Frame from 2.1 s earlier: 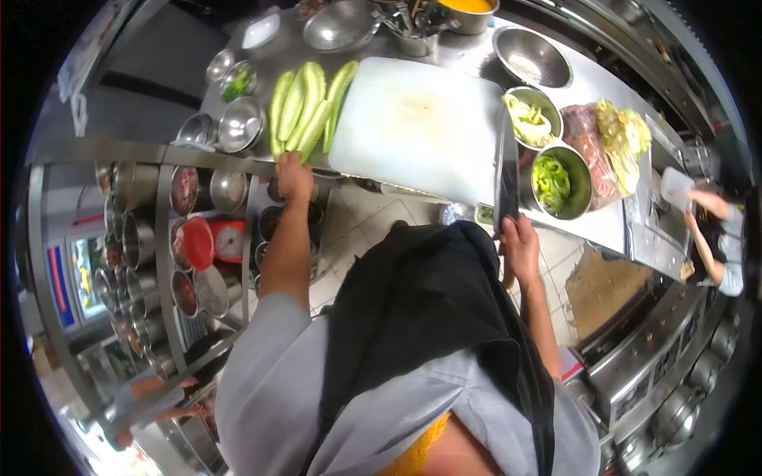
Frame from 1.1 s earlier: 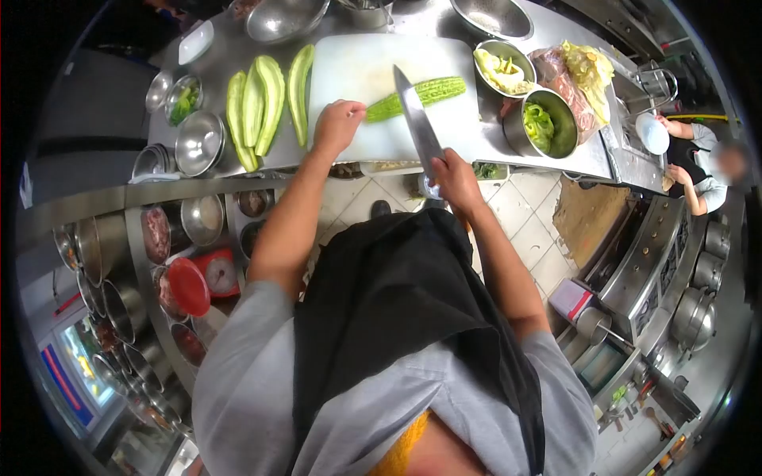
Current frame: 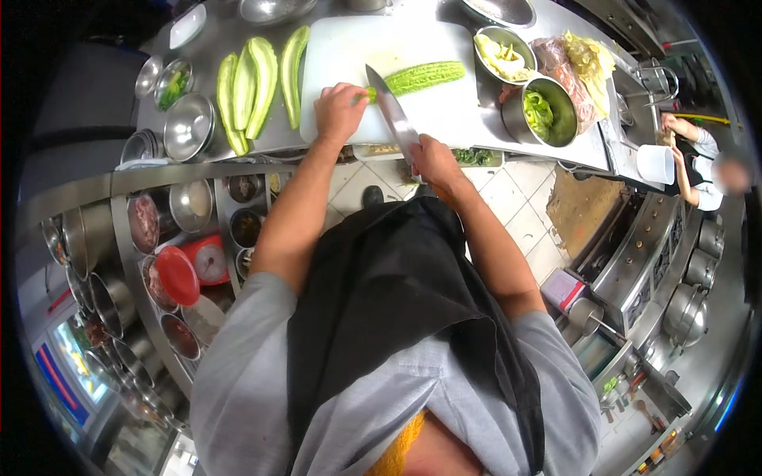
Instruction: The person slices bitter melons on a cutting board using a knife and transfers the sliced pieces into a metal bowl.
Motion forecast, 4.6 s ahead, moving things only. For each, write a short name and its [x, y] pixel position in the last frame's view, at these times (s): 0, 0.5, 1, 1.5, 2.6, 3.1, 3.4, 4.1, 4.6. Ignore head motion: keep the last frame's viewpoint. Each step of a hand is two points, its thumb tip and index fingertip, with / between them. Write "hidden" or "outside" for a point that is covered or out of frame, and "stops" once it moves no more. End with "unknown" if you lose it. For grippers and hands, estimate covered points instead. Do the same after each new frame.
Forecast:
chef's knife with orange handle: [400, 124] [409, 112] [418, 108] [423, 105] [427, 98] [439, 97] [444, 147] [465, 129] [458, 146]
straight bitter melon half: [411, 80] [413, 79] [418, 77] stops
left hand: [365, 97]/[364, 89] [372, 99]/[368, 89] [380, 96]/[377, 86] [384, 94]/[381, 85] [393, 91]/[389, 81] [399, 89]/[396, 79] [393, 85]/[389, 75] [402, 86]/[397, 75] [405, 84]/[398, 72]
right hand: [412, 141]/[417, 150] [421, 133]/[428, 140] [428, 128]/[433, 136] [435, 126]/[440, 134] [441, 119]/[444, 126] [452, 114]/[454, 122] [464, 164]/[468, 168] [482, 152]/[484, 162] [477, 162]/[478, 171]

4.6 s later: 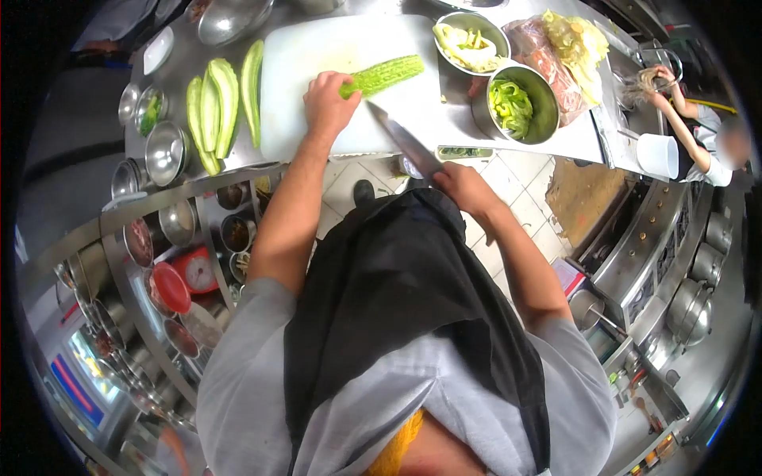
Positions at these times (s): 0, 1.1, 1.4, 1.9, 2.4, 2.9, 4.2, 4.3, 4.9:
chef's knife with orange handle: [416, 151] [414, 135] [441, 124] [440, 136] [441, 144] [435, 127] [435, 149] [438, 135] [426, 144]
straight bitter melon half: [376, 77] [373, 79] [374, 78] [374, 78] [374, 78] [376, 79] [355, 86] stops
left hand: [358, 90]/[350, 79] [373, 86]/[365, 74] [376, 83]/[372, 71] [379, 84]/[373, 72] [383, 81]/[375, 68] [390, 78]/[382, 65] stops
right hand: [435, 168]/[441, 176] [428, 150]/[433, 155] [459, 151]/[464, 158] [457, 158]/[462, 170] [461, 164]/[463, 173] [450, 142]/[451, 148] [447, 173]/[453, 184] [449, 162]/[453, 174] [445, 168]/[449, 172]

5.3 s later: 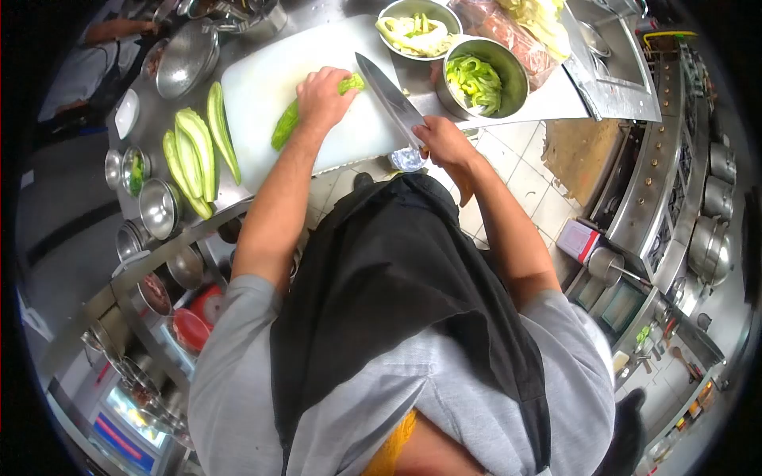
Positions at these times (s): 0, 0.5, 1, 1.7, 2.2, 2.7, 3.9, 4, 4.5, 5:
chef's knife with orange handle: [401, 107] [399, 105] [407, 130] [373, 118] [424, 118] [507, 183] [480, 146] [482, 148] [421, 132] [393, 116]
straight bitter melon half: [316, 102] [315, 102] [311, 102] [326, 92] [384, 55] [482, 81] stops
curved bitter melon half: [219, 130] [219, 130] [219, 130] [219, 130] [219, 130] [219, 130] [219, 130] [219, 130] [220, 117] [300, 87]
left hand: [355, 88]/[349, 73] [353, 86]/[350, 73] [351, 83]/[349, 68] [330, 100]/[311, 76] [387, 67]/[376, 43] [491, 36]/[485, 28] [347, 60]/[338, 54] [272, 89]/[268, 81] [234, 148]/[230, 154] [257, 114]/[274, 113]
right hand: [413, 125]/[419, 136] [410, 122]/[416, 131] [425, 147]/[431, 152] [388, 132]/[395, 136] [434, 134]/[439, 146] [517, 202]/[511, 212] [490, 176]/[489, 184] [491, 180]/[490, 188] [438, 160]/[440, 168] [406, 143]/[410, 154]

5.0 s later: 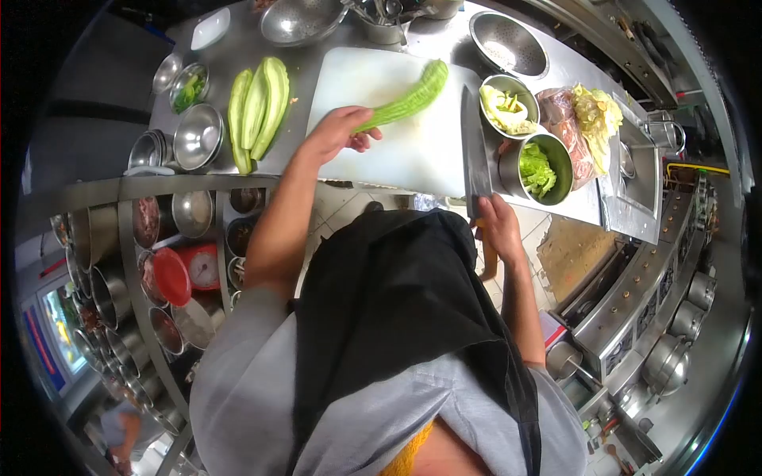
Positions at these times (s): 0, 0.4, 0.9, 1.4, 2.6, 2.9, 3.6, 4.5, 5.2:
chef's knife with orange handle: [477, 170] [401, 150] [380, 161] [391, 160] [402, 154] [414, 188] [420, 149] [446, 185] [412, 141]
left hand: [366, 107]/[376, 113] [348, 129]/[347, 123] [348, 129]/[346, 128] [353, 134]/[352, 128] [367, 132]/[365, 124] [365, 130]/[363, 121] [377, 130]/[375, 121] [390, 123]/[388, 109] [376, 130]/[376, 120]
right hand: [479, 197]/[476, 207] [418, 173]/[424, 179] [394, 180]/[401, 183] [402, 181]/[410, 188] [412, 174]/[415, 183] [431, 210]/[435, 215] [432, 173]/[437, 183] [465, 208]/[469, 217] [422, 158]/[427, 163]

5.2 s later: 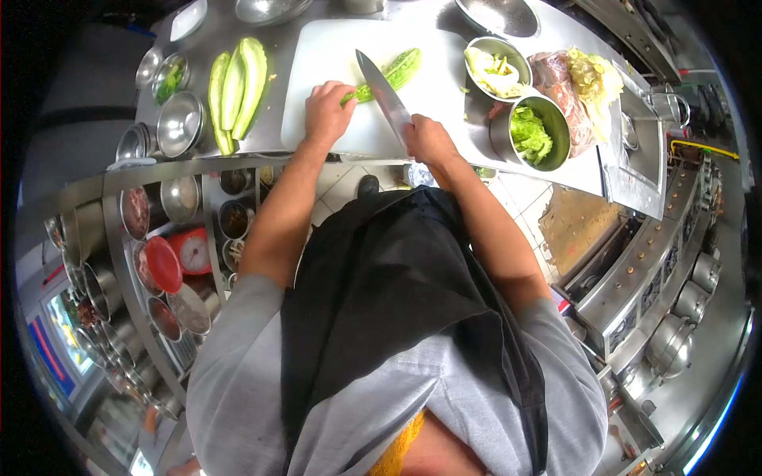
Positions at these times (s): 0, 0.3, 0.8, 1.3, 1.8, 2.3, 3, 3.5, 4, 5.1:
chef's knife with orange handle: [393, 107] [400, 148] [407, 141] [412, 116] [460, 137] [398, 104] [401, 149] [402, 114] [422, 110] [426, 141]
curved bitter melon half: [386, 80] [383, 82] [377, 86] [374, 87] [372, 88] [363, 89] stops
left hand: [354, 98]/[354, 88] [352, 97]/[351, 88] [360, 96]/[360, 85] [370, 96]/[368, 83] [394, 86]/[394, 65] [357, 94]/[356, 80] [356, 94]/[354, 80] [365, 94]/[362, 80] [373, 91]/[372, 77] [378, 88]/[376, 73]
right hand: [403, 123]/[410, 129] [424, 170]/[428, 174] [420, 152]/[426, 162] [426, 133]/[431, 140] [471, 159]/[473, 173] [410, 121]/[416, 131] [420, 168]/[426, 172] [414, 132]/[418, 139] [434, 128]/[439, 138] [444, 157]/[450, 166]

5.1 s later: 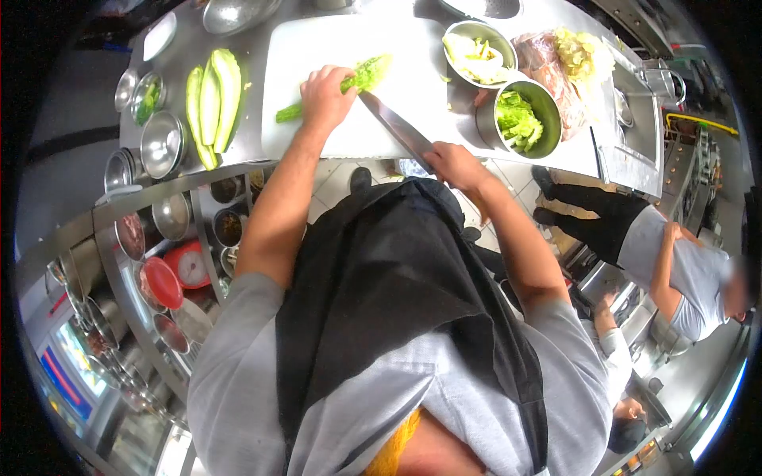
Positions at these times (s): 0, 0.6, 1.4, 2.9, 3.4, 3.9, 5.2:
chef's knife with orange handle: [408, 137] [405, 102] [416, 122] [412, 115] [409, 137] [417, 107] [440, 132]
left hand: [354, 86]/[351, 71] [356, 93]/[355, 74] [362, 88]/[361, 71] [370, 86]/[371, 69] [368, 83]/[369, 66] [381, 83]/[377, 68] [432, 55]/[425, 38]
right hand: [429, 152]/[436, 161] [419, 122]/[427, 131] [430, 145]/[437, 157] [426, 132]/[430, 142] [423, 157]/[427, 164] [431, 127]/[434, 136] [451, 151]/[456, 161]

